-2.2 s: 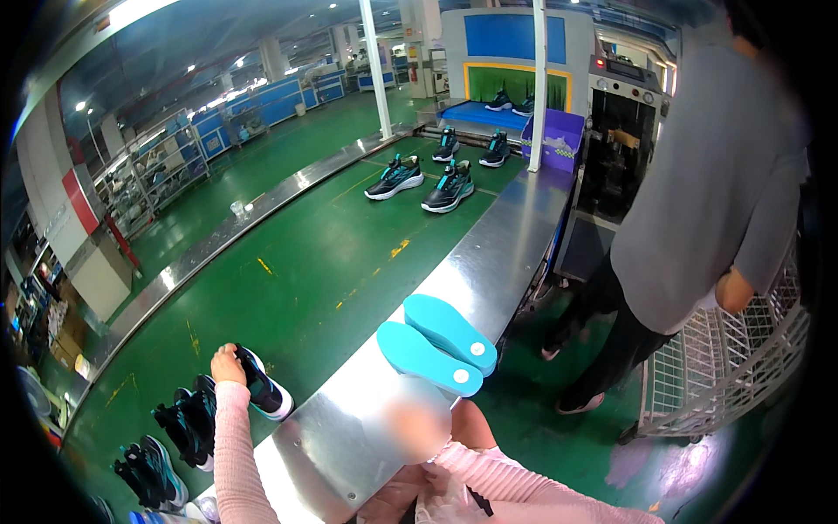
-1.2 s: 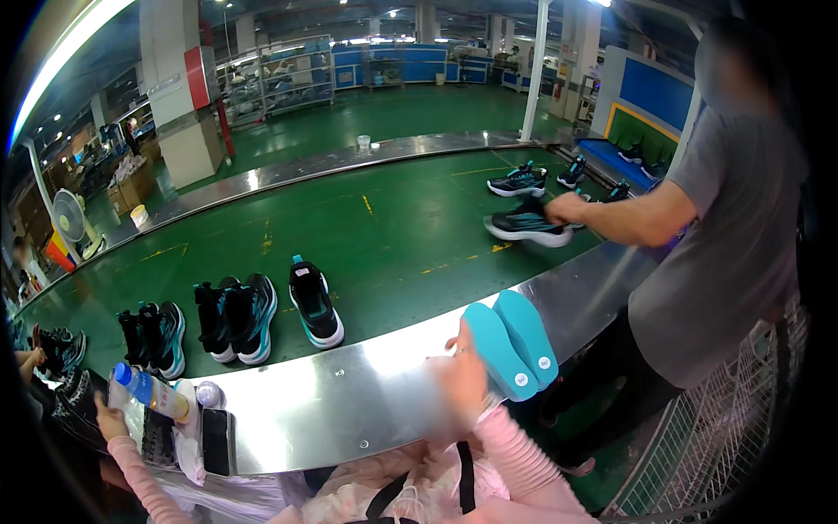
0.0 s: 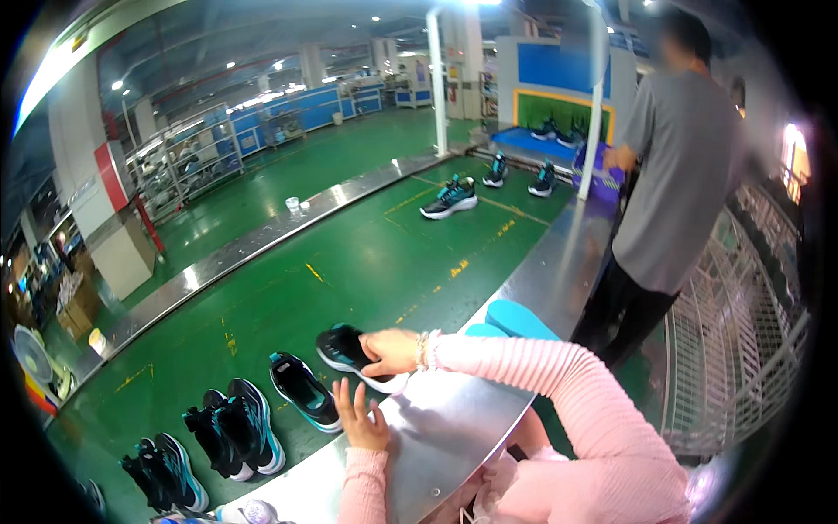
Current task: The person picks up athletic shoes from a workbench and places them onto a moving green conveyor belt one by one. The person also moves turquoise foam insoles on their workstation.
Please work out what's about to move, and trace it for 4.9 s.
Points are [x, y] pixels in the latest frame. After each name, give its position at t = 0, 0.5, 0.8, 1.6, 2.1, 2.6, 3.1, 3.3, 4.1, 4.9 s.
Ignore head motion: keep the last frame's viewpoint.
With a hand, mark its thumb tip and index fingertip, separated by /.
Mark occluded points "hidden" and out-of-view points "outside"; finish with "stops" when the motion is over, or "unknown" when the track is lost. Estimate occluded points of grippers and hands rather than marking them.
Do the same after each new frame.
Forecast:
black and teal athletic shoe: [356, 356] [354, 363] [359, 369] [371, 366] [337, 368] [347, 355] [356, 368] [346, 373] [357, 367] [357, 367]
turquoise foam insole: [521, 321] [521, 325] [521, 323] [372, 342] hidden hidden hidden hidden hidden hidden
left hand: [373, 405]/[359, 384] [371, 382]/[366, 372] [338, 359]/[313, 340] [330, 343]/[327, 349] [324, 356]/[321, 362] [324, 356]/[319, 359] [349, 378]/[339, 371] [348, 378]/[338, 374] [297, 342]/[287, 323] [423, 358]/[415, 350]
right hand: [374, 367]/[381, 350] [518, 340]/[532, 318] [524, 336]/[535, 314] [357, 357]/[357, 354] [331, 366]/[335, 364] [328, 365]/[331, 365] [467, 403]/[465, 405] [480, 411]/[477, 413] [479, 408]/[472, 405] [469, 376]/[470, 374]

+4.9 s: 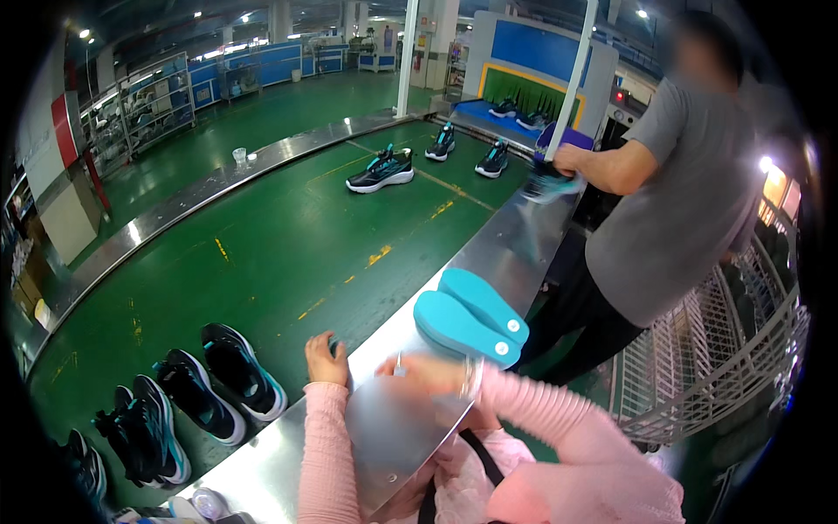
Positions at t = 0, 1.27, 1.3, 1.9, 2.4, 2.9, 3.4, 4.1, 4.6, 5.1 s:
black and teal athletic shoe: [381, 172] [316, 303] [317, 302] [303, 308] [292, 302] [284, 306] [308, 314] [293, 319] [306, 321] [307, 315]
turquoise foam insole: [465, 329] [462, 321] [462, 320] [411, 299] hidden hidden hidden hidden hidden hidden
left hand: [339, 347]/[331, 337] [333, 328]/[321, 311] [327, 326]/[312, 309] [279, 275]/[275, 287] [280, 299]/[273, 291] [277, 308]/[275, 298] [303, 303]/[298, 300] [297, 318]/[281, 291] [311, 331]/[293, 310] [336, 328]/[318, 324]
right hand: [386, 379]/[388, 375] [456, 324]/[462, 299] [462, 329]/[469, 303] [440, 320]/[436, 311] [303, 318]/[301, 311] [287, 322]/[291, 322] [420, 359]/[414, 362] [433, 366]/[427, 366] [447, 369]/[440, 361] [450, 369]/[447, 357]

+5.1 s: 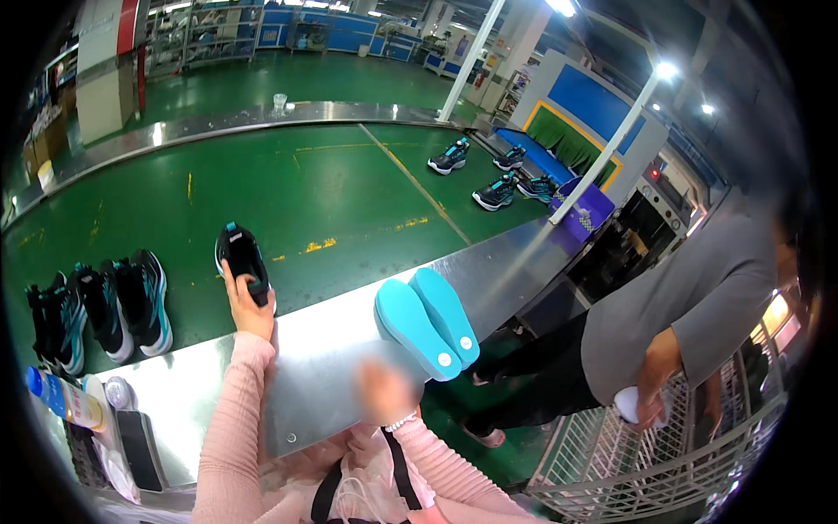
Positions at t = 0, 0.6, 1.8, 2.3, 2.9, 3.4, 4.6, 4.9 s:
black and teal athletic shoe: [244, 266] [245, 253] [269, 240] [273, 238] [284, 241] stops
black and teal athletic shoe: [496, 193] [496, 193] [420, 217] [323, 235] [320, 241] [310, 251] [310, 241] [318, 242]
turquoise foam insole: [445, 313] [445, 313] [445, 313] [445, 313] [464, 297] [467, 268] hidden hidden
left hand: [269, 290]/[252, 279] [289, 297]/[272, 284] [306, 297]/[290, 279] [304, 288]/[285, 269] [337, 269]/[333, 250] [304, 230]/[299, 209] [300, 223]/[290, 229] [297, 224]/[295, 203]
right hand: [364, 380]/[366, 366] [382, 381]/[385, 375] [427, 221]/[436, 218] [332, 271]/[336, 260] [463, 317]/[483, 296] [473, 289]/[484, 278] [287, 249]/[291, 250] [307, 260]/[304, 249]

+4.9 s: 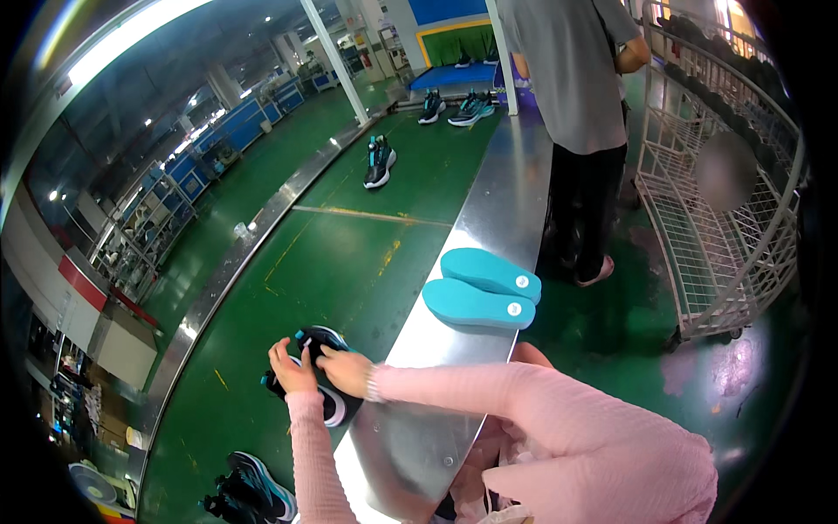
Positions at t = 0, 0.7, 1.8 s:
black and teal athletic shoe: [325, 352] [329, 371] [316, 392]
left hand: [302, 351]/[285, 340] [329, 383]/[327, 379] [378, 366]/[381, 357]
right hand: [329, 373]/[322, 365] [441, 381]/[431, 383] [451, 372]/[451, 379]

